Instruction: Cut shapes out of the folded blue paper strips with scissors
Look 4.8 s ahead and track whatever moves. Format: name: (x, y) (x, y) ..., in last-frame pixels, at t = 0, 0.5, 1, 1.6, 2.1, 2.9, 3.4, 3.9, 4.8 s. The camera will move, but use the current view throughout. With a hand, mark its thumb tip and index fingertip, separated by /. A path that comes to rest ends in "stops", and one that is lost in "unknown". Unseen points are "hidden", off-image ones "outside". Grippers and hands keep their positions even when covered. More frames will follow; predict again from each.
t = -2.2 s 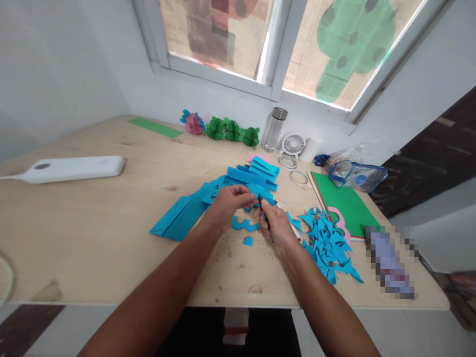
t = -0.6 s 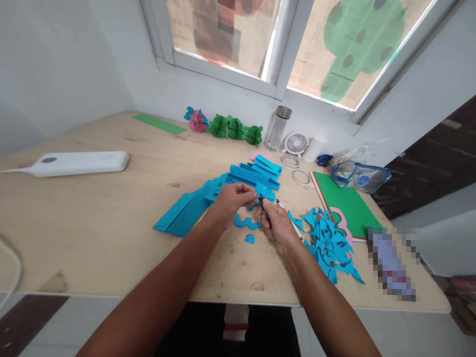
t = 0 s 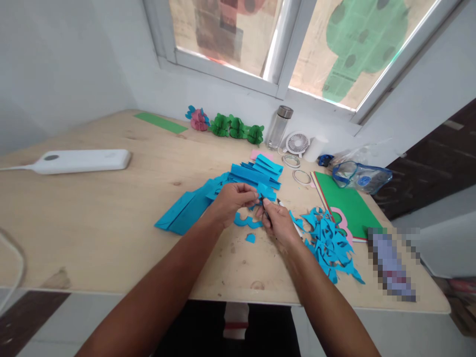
small dark scissors: (263, 205) (264, 206) (264, 206) (264, 208) (264, 208) (306, 196) (310, 195) (294, 194) (290, 196)
small partly cut blue paper piece: (263, 193) (263, 193) (264, 194) (264, 195) (265, 196) (278, 210) (274, 198) (276, 193) (267, 194)
left hand: (260, 196)/(256, 196) (260, 195)/(257, 197) (260, 197)/(257, 199) (262, 199)/(258, 201) (262, 199)/(258, 203) (271, 215)/(267, 212) (270, 208)/(269, 202) (274, 202)/(269, 192) (262, 188)/(262, 184)
right hand: (265, 198)/(258, 215) (265, 198)/(258, 215) (265, 199)/(266, 221) (265, 200)/(264, 220) (265, 199)/(262, 219) (314, 187)/(296, 193) (319, 188)/(300, 192) (283, 193)/(281, 194) (282, 195)/(278, 192)

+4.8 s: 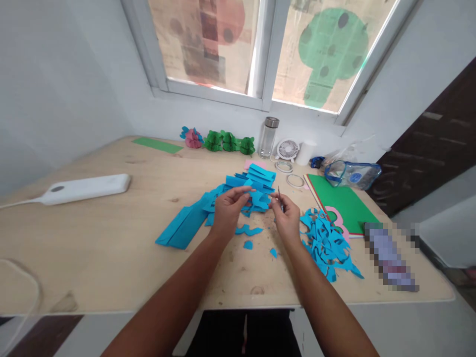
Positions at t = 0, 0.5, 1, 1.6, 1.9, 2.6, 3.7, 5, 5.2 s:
small dark scissors: (280, 199) (280, 198) (280, 198) (288, 195) (288, 196) (283, 197) (265, 210) (321, 218) (330, 223)
small partly cut blue paper piece: (259, 199) (259, 198) (258, 199) (261, 201) (261, 201) (239, 226) hidden hidden hidden
left hand: (252, 194)/(253, 191) (253, 196)/(250, 193) (252, 196)/(241, 184) (259, 203)/(255, 197) (258, 205)/(255, 202) (238, 225)/(239, 225) (232, 232)/(232, 232) (228, 233)/(229, 232) (226, 234)/(228, 234)
right hand: (273, 200)/(270, 197) (268, 200)/(269, 205) (268, 202)/(270, 204) (275, 198)/(279, 199) (275, 197)/(277, 198) (271, 200)/(271, 200) (257, 212)/(252, 209) (310, 217)/(307, 224) (326, 226)/(325, 224)

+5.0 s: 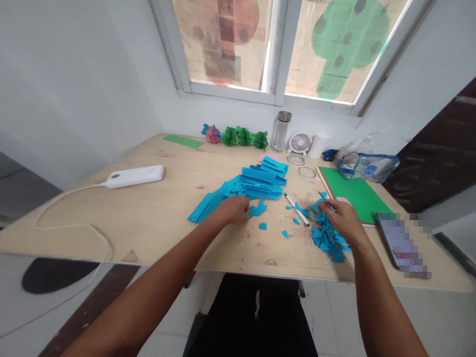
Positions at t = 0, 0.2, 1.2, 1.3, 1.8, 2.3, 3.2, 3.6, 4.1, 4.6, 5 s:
small dark scissors: (329, 205) (339, 211) (266, 185) (273, 188) (260, 224) (287, 226) (280, 227) (284, 225) (289, 223) (289, 211) (287, 196)
folded blue paper strip: (201, 206) (201, 206) (201, 206) (201, 206) (217, 198) (210, 201) (208, 216) (206, 224) (232, 228) (252, 195) (256, 186)
left hand: (244, 216)/(245, 216) (242, 217)/(244, 217) (238, 217)/(241, 218) (237, 213)/(240, 215) (220, 199)/(220, 197) (213, 212)/(210, 213) unknown
right hand: (319, 204)/(316, 211) (335, 214)/(334, 212) (265, 188)/(264, 190) (269, 191)/(269, 194) (263, 229)/(261, 224) (295, 230)/(291, 227) (284, 230)/(282, 227) (288, 229)/(283, 222) (289, 225)/(285, 219) (288, 207)/(279, 210) (274, 193)/(278, 200)

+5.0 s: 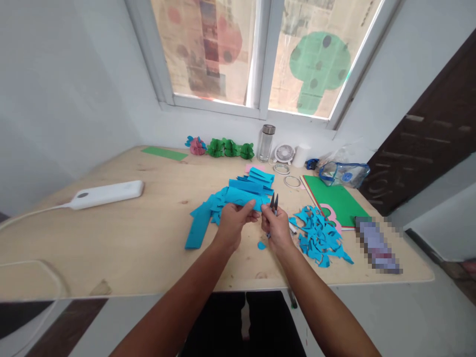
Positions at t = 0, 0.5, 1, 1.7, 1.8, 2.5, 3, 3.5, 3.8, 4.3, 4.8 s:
small dark scissors: (274, 206) (263, 210) stops
folded blue paper strip: (244, 199) (242, 187) stops
left hand: (260, 203)/(258, 208) (257, 191)/(256, 197) (258, 194)/(255, 205) (258, 195)/(255, 207) (258, 196)/(256, 206) (259, 196)/(256, 208) (259, 196)/(256, 208) (259, 196)/(255, 208) (259, 195)/(256, 208) (258, 196)/(255, 207) (257, 195)/(252, 207)
right hand: (262, 205)/(266, 211) (267, 200)/(257, 209) (263, 201)/(258, 216) (263, 201)/(259, 218) (263, 201)/(259, 218) (262, 201)/(258, 217) (263, 201)/(258, 218) (263, 201)/(257, 216) (263, 201)/(259, 218) (263, 201)/(256, 213) (261, 202)/(255, 214)

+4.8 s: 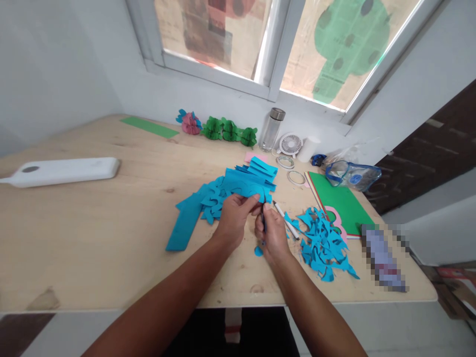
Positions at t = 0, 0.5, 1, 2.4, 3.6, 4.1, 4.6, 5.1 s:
left hand: (264, 196)/(255, 209) (266, 199)/(253, 212) (265, 200)/(253, 212) (263, 201)/(254, 211) (261, 200)/(248, 209) (257, 200)/(244, 208) (257, 200)/(249, 206) (257, 202)/(250, 208)

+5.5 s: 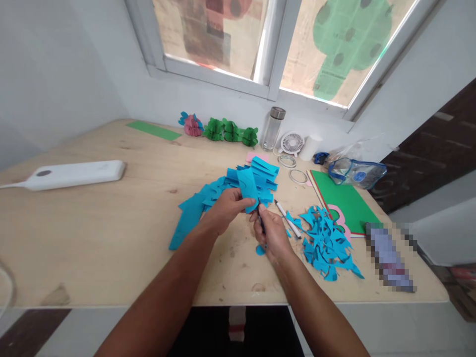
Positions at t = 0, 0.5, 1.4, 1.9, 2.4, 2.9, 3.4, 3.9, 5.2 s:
right hand: (261, 204)/(252, 219) (261, 204)/(253, 219) (259, 205)/(252, 221) (260, 204)/(253, 220) (259, 205)/(253, 220) (258, 205)/(252, 221) (256, 207)/(250, 223) (255, 208)/(250, 225) (264, 203)/(261, 227)

